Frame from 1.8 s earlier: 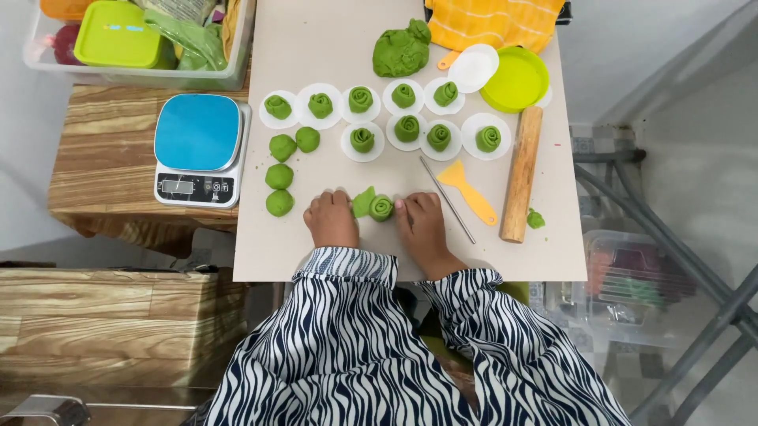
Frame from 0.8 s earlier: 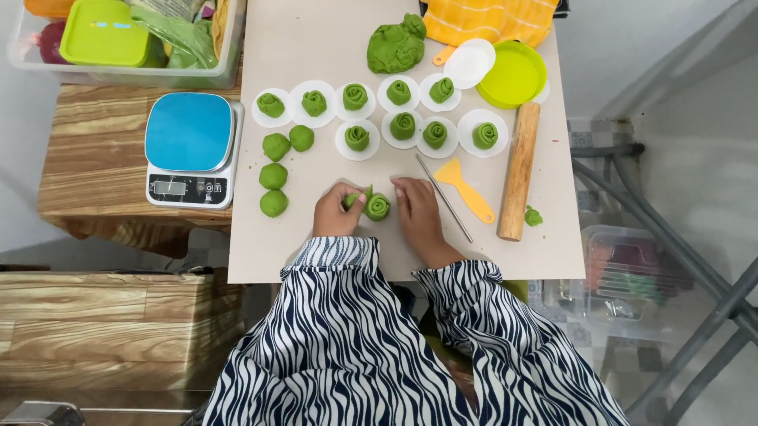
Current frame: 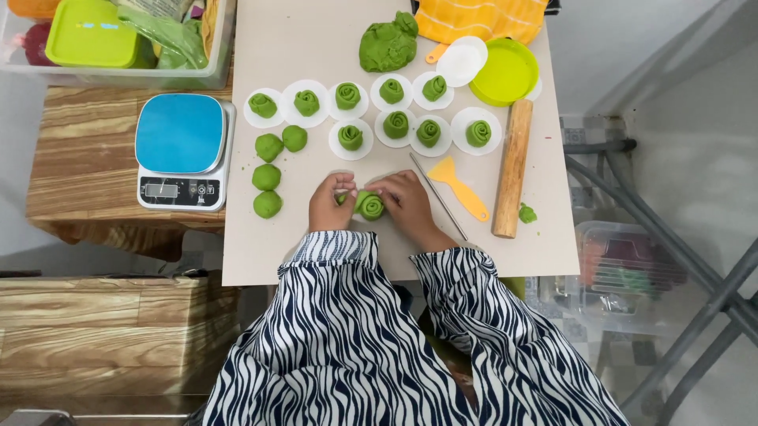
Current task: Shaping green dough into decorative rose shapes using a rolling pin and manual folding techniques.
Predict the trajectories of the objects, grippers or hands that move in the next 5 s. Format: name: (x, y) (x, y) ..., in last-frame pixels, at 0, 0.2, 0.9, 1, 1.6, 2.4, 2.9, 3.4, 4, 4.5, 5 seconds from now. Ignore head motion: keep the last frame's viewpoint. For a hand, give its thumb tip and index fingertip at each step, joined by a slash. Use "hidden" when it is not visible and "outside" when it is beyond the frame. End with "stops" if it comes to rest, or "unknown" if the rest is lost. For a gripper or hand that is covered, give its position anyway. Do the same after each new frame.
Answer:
left hand: (353, 192)/(352, 178) (352, 198)/(353, 188) (353, 222)/(349, 207) (354, 222)/(345, 201) (369, 221)/(357, 203) (372, 222)/(361, 195) stops
right hand: (377, 191)/(368, 188) (384, 192)/(370, 191) (369, 219)/(369, 194) (369, 219)/(368, 195) (375, 208)/(375, 193) (374, 219)/(375, 194) (377, 214)/(377, 189) (382, 205)/(380, 187) (393, 209)/(387, 202) (395, 218)/(386, 200) (381, 203)/(380, 199)

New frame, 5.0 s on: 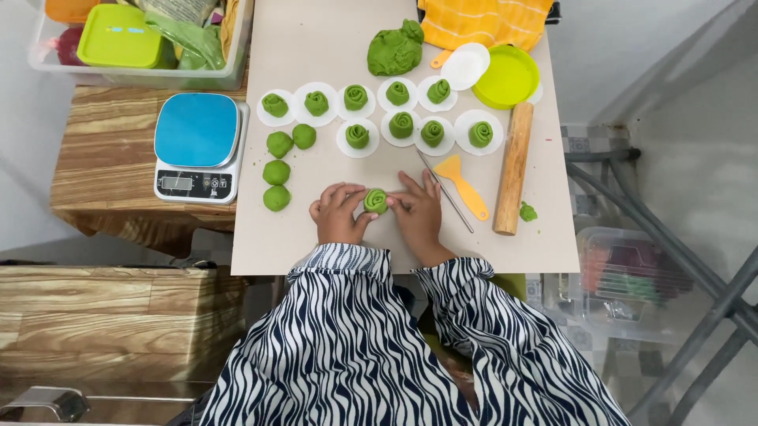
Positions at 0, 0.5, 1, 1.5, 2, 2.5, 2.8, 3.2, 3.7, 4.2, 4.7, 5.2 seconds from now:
left hand: (377, 215)/(369, 192) (377, 214)/(369, 193) (377, 214)/(369, 193) (376, 214)/(368, 193) (376, 214)/(369, 190) (374, 215)/(369, 190) (374, 215)/(370, 190) (374, 214)/(368, 190) (374, 216)/(370, 191) (374, 215)/(370, 191) (373, 216)/(371, 189) (361, 203)/(366, 189)
right hand: (386, 198)/(385, 195) (388, 195)/(389, 197) (390, 192)/(391, 200) (383, 216)/(386, 199) (380, 210)/(388, 189) stops

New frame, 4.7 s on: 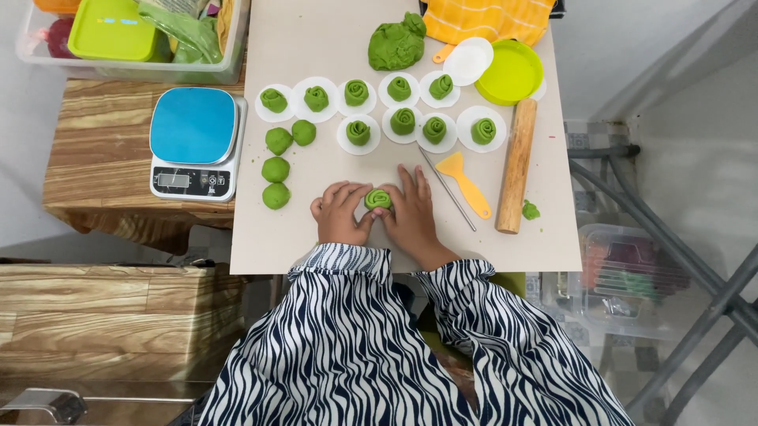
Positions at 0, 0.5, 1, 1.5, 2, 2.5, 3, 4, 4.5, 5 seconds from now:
left hand: (374, 215)/(372, 188) (362, 202)/(367, 188) (366, 205)/(371, 183) (373, 201)/(372, 184) (376, 207)/(381, 203) (376, 204)/(378, 192) (378, 205)/(373, 190) (376, 212)/(364, 174) (369, 208)/(363, 176) (375, 214)/(365, 177)
right hand: (373, 211)/(382, 191) (375, 209)/(390, 196) (375, 210)/(383, 186) (380, 212)/(384, 191) (379, 215)/(383, 187) (381, 211)/(384, 201) (384, 208)/(390, 206) (385, 210)/(392, 192) (381, 216)/(390, 192) (380, 214)/(388, 187)

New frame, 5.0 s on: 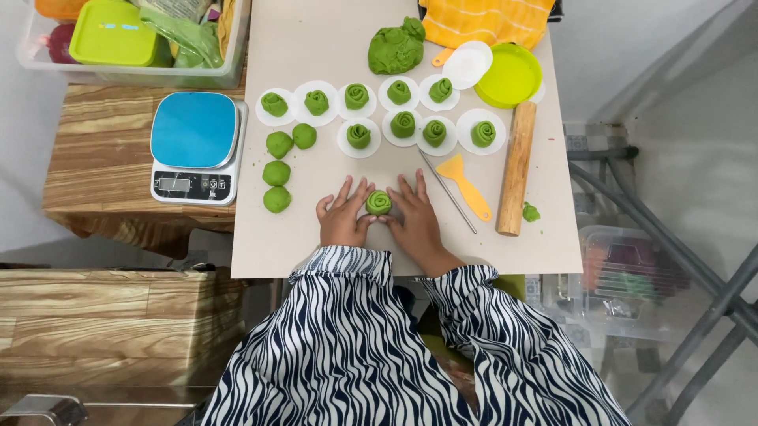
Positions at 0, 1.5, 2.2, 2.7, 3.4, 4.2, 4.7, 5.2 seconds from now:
green dough rose: (379, 202) (379, 203) (382, 202) (375, 196) (329, 153) stops
left hand: (375, 218)/(366, 181) (376, 213)/(369, 189) (377, 213)/(372, 187) (369, 207)/(362, 183) (321, 173)/(300, 149) (327, 174)/(313, 153) (332, 178)/(320, 154) (330, 180)/(323, 153)
right hand: (380, 218)/(388, 191) (376, 219)/(383, 189) (379, 216)/(385, 189) (371, 209)/(376, 181) (332, 166)/(333, 139) (352, 171)/(344, 145) (351, 171)/(329, 148) (352, 170)/(334, 146)

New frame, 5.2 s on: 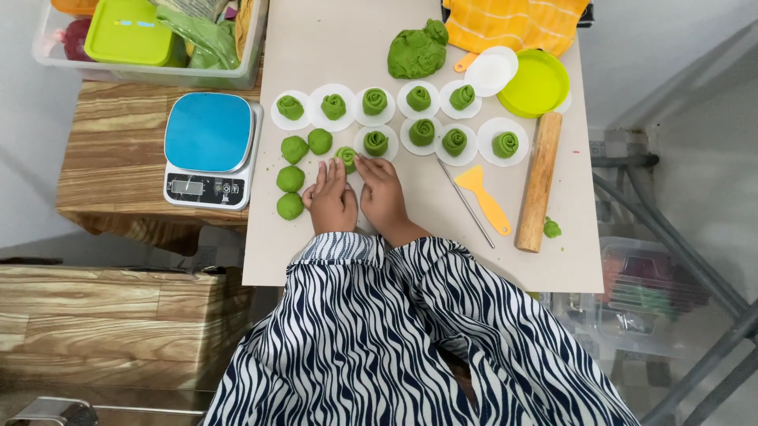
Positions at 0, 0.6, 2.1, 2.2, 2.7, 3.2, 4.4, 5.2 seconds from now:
green dough ball: (289, 206) (289, 206) (318, 195) (326, 195) (405, 208) (410, 211) stops
left hand: (347, 188)/(341, 160) (345, 190)/(341, 159) (329, 193)/(296, 174) (341, 191)/(307, 173) (404, 218)/(404, 187) (418, 223)/(404, 189) (410, 221)/(408, 193) (420, 223)/(410, 198)
right hand: (370, 179)/(353, 155) (364, 183)/(347, 156) (338, 220)/(324, 178) (341, 219)/(323, 174) (393, 220)/(396, 200) (430, 200)/(426, 197) (413, 197)/(410, 198) (429, 199)/(423, 195)

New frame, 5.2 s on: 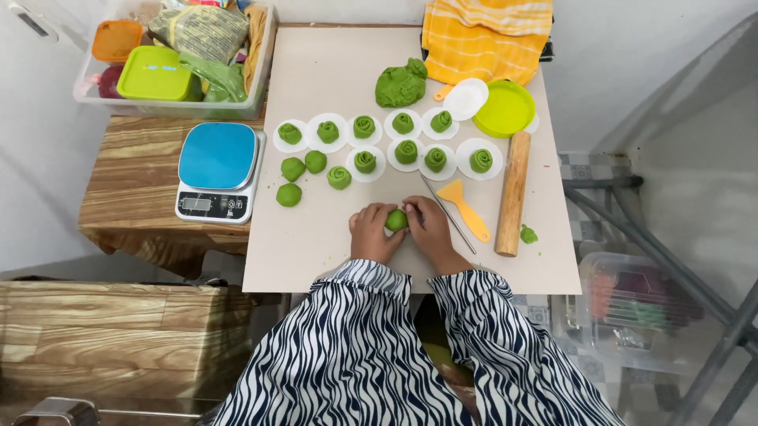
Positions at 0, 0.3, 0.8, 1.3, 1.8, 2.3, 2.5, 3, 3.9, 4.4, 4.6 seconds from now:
wooden rolling pin: (513, 193) (514, 191) (517, 188) (404, 204) (405, 219) stops
yellow plastic scraper: (462, 207) (462, 207) (462, 207) (462, 207) (462, 207) (462, 207) (462, 207) (462, 207) (462, 207) (490, 238) (511, 241)
thin metal rod: (449, 215) (449, 215) (449, 215) (449, 215) (449, 215) (449, 215) (449, 215) (449, 215) (449, 215) (468, 220) (484, 222)
left hand: (404, 229)/(394, 207) (403, 230)/(395, 207) (409, 239)/(407, 213) (375, 213)/(343, 184) (382, 207)/(380, 206) (379, 199)/(374, 196) (382, 207)/(378, 194) (379, 211)/(373, 179) (378, 213)/(375, 185) stops
right hand: (410, 205)/(405, 203) (471, 207)/(496, 185) (508, 213)/(532, 192) (436, 229)/(427, 199) (434, 193)/(430, 194) (423, 196)/(421, 173) (427, 206)/(425, 186) (418, 205)/(420, 173) (447, 242)/(468, 210) (478, 242)/(486, 229) (492, 245)/(503, 233)

